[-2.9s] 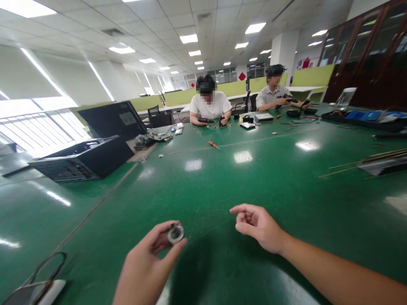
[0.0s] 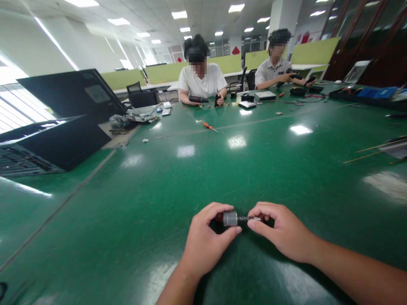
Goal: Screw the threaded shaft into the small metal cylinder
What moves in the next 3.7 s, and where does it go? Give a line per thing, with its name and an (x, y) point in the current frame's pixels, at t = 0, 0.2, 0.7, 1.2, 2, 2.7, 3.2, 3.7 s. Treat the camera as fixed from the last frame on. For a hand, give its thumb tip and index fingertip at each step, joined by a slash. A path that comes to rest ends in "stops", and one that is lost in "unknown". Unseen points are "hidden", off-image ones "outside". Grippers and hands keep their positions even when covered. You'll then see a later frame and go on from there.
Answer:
small metal cylinder with threaded shaft: (234, 219) (234, 218) (234, 217) (233, 217) (233, 216) (232, 216) (231, 215) (227, 212)
left hand: (238, 228)/(236, 212) (237, 227)/(234, 210) (236, 226)/(233, 208) (236, 225)/(232, 207) (236, 224)/(230, 206) (236, 224)/(230, 206) (235, 223)/(229, 205) (232, 219)/(225, 202)

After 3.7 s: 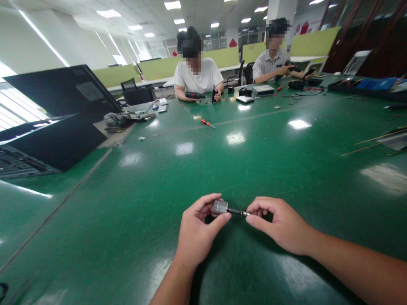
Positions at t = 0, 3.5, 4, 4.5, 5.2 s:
small metal cylinder with threaded shaft: (225, 208) hidden hidden (191, 243) (236, 215)
right hand: (247, 218)/(248, 223) outside/(241, 297) outside/(242, 293) (249, 236)/(236, 204) (251, 225)/(241, 213)

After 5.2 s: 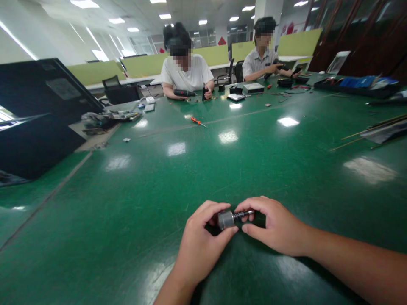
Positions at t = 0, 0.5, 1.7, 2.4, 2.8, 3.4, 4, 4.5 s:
right hand: (246, 227)/(236, 216) (242, 224)/(239, 220) (244, 227)/(242, 223) stops

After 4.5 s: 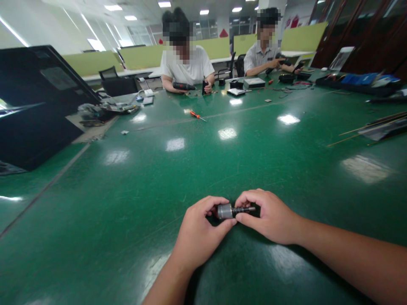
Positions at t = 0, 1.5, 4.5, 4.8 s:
small metal cylinder with threaded shaft: (230, 211) (223, 207) hidden (152, 270)
right hand: (239, 216)/(238, 214) (244, 194)/(253, 215) (261, 299)/(233, 275) (245, 249)/(230, 224)

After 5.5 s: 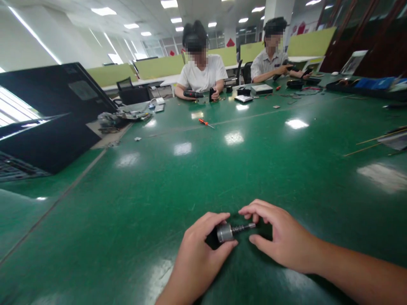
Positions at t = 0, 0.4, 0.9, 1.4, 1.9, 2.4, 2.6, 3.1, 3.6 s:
small metal cylinder with threaded shaft: (230, 231) (232, 234) (235, 236) stops
left hand: (231, 240)/(233, 219) (236, 244)/(236, 228) (240, 247)/(238, 228) (239, 247)/(238, 229) stops
right hand: (256, 237)/(240, 219) (250, 240)/(240, 232) (249, 242)/(241, 236) (249, 241)/(245, 238) stops

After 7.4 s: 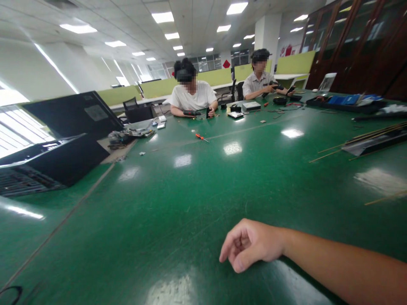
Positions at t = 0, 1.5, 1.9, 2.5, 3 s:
small metal cylinder with threaded shaft: hidden hidden (215, 215) (223, 223) (223, 223)
right hand: (240, 287)/(222, 264) (237, 278)/(218, 253) (242, 223)/(229, 192) (232, 229)/(228, 225) (232, 227)/(228, 225)

